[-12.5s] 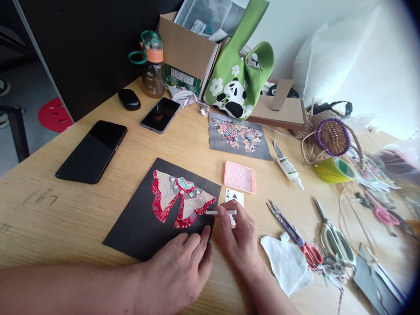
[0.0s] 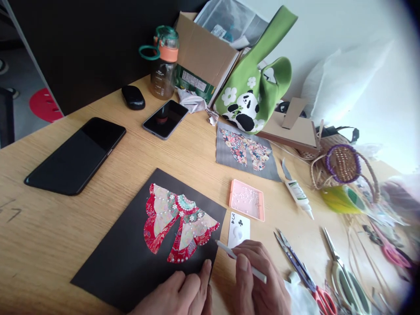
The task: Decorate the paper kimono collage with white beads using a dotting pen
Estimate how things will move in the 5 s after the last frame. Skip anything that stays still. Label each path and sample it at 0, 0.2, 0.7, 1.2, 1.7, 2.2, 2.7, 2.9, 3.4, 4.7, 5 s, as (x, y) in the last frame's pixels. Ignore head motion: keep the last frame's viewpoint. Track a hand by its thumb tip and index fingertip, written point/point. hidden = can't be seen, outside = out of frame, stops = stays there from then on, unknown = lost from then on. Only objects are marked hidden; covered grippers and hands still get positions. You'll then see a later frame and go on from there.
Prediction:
white dotting pen: (240, 261) (237, 259) (231, 263) (256, 246) (268, 257) (262, 249) (240, 255) (239, 256) (234, 268) (224, 264) (224, 263)
left hand: (201, 303)/(208, 283) (201, 306)/(207, 289) (200, 299)/(209, 285) outside/(220, 304) (205, 245)/(219, 229) (213, 217)/(217, 219) stops
right hand: (241, 257)/(232, 260) (239, 254)/(231, 261) (232, 261)/(226, 268) (248, 250)/(246, 240) (271, 250)/(258, 254) (261, 245)/(253, 245) (240, 252)/(237, 253) (235, 253)/(234, 256) (228, 262)/(228, 255) (220, 259)/(215, 251) (221, 257)/(215, 250)

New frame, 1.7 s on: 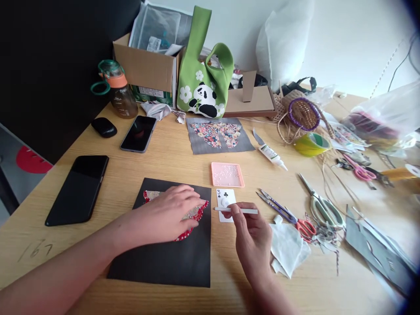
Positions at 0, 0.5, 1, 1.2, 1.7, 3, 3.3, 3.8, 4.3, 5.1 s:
white dotting pen: (236, 210) (235, 207) (219, 216) (220, 218) (218, 227) (212, 227) (212, 227) (214, 233) stops
left hand: (195, 220)/(204, 206) (200, 199)/(204, 199) stops
right hand: (234, 205)/(230, 211) (233, 204)/(230, 207) (219, 215)/(216, 216) (218, 217)/(215, 219) (216, 225)/(211, 220) (210, 225)/(203, 220) (211, 224)/(202, 220) (211, 230)/(204, 225) (211, 226)/(204, 227) (213, 223)/(205, 225)

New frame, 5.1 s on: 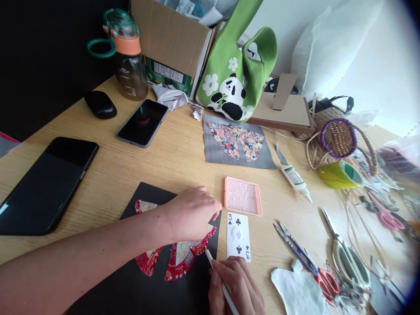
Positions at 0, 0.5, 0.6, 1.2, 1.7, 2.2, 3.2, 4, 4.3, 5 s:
white dotting pen: (222, 283) (235, 266) (248, 263) (225, 256) (225, 255) (224, 255) (223, 260) (224, 277) (216, 288) (217, 287)
right hand: (222, 267)/(212, 271) (227, 258)/(226, 257) (232, 257)/(231, 254) (218, 253)/(212, 257) (221, 250)/(214, 256) (218, 250)/(212, 255) (215, 253)/(210, 257) (216, 265)/(210, 266) (215, 272)/(204, 267) (215, 268)/(204, 266)

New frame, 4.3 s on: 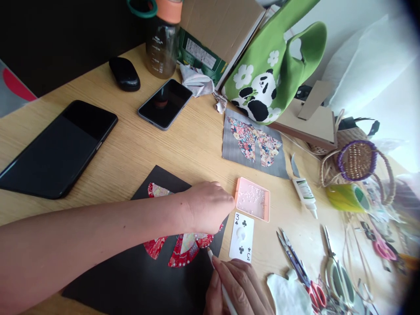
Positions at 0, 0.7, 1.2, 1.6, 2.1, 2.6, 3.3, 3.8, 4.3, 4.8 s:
white dotting pen: (222, 283) (223, 282) (223, 284) (224, 283) (223, 280) (229, 280) (228, 278) (228, 278) (232, 280) (233, 280)
right hand: (220, 267)/(211, 261) (221, 263)/(211, 260) (220, 265)/(211, 260) (221, 265)/(212, 259) (222, 261)/(213, 256) (225, 262)/(216, 258) (225, 260)/(216, 255) (223, 259)/(215, 255) (228, 263)/(218, 260) (228, 262)/(219, 258)

